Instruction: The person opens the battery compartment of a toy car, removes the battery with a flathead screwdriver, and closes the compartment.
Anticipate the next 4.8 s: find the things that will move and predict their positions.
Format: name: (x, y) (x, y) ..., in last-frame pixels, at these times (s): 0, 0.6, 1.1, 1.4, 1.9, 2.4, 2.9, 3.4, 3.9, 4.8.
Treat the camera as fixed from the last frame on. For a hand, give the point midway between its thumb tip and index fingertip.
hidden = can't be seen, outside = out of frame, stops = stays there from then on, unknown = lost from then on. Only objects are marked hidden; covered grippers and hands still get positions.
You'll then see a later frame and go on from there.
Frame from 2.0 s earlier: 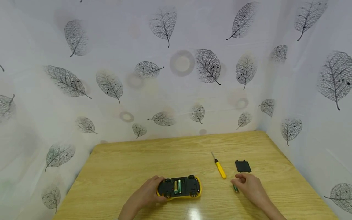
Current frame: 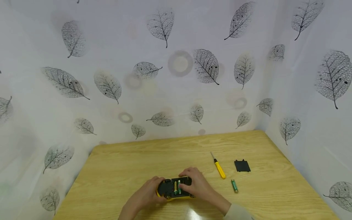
green AA battery: (179, 188) (179, 187) (179, 187) (179, 187) (180, 187) (180, 187) (181, 186) (184, 182) (193, 176) (220, 174)
right hand: (178, 182) (178, 184) (178, 184) (179, 183) (179, 182) (178, 184) (180, 184) (184, 178) (193, 173) (220, 169)

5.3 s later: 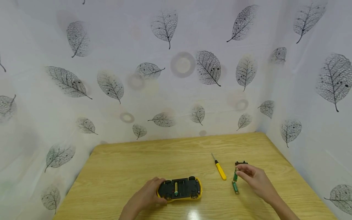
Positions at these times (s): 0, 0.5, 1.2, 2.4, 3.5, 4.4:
green AA battery: (236, 175) (244, 177) (246, 184) (244, 187) stops
right hand: (236, 170) (244, 172) (245, 179) (241, 181) stops

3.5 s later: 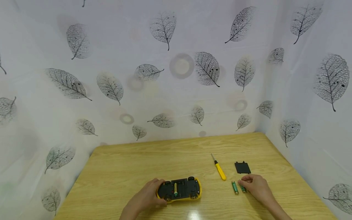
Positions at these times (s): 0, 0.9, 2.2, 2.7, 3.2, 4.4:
right hand: (240, 182) (240, 181) (221, 172) (207, 175) (195, 181) (178, 189)

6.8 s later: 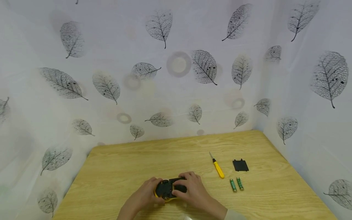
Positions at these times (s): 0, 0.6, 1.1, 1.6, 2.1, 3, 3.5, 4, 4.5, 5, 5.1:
gold and green AA battery: (174, 188) (174, 186) (176, 182) (179, 179) (189, 173) (215, 170) (233, 171) (246, 175) (248, 180) (247, 184) (246, 184)
right hand: (171, 190) (172, 187) (175, 182) (180, 178) (189, 172) (216, 167) (232, 166) (245, 169) (247, 176) (244, 179) (244, 179)

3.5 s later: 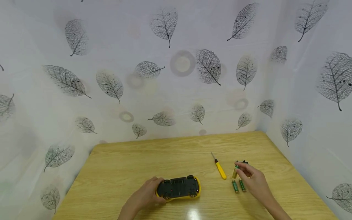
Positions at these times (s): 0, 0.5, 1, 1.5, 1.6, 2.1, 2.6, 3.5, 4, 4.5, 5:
gold and green AA battery: (235, 172) (249, 176) (251, 182) (250, 185) stops
right hand: (235, 167) (248, 170) (250, 177) (247, 180) (247, 180) (246, 181) (246, 181) (247, 178) (236, 171) (233, 169) (240, 166)

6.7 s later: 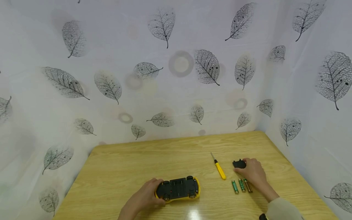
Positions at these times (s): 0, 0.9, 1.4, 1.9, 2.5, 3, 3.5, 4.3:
black plastic battery cover: (239, 164) (240, 163) (226, 161) (208, 164) (191, 175) (186, 181) (182, 184) (180, 186)
right hand: (240, 165) (240, 164) (225, 162) (206, 164) (188, 176) (181, 182) (178, 185) (176, 186)

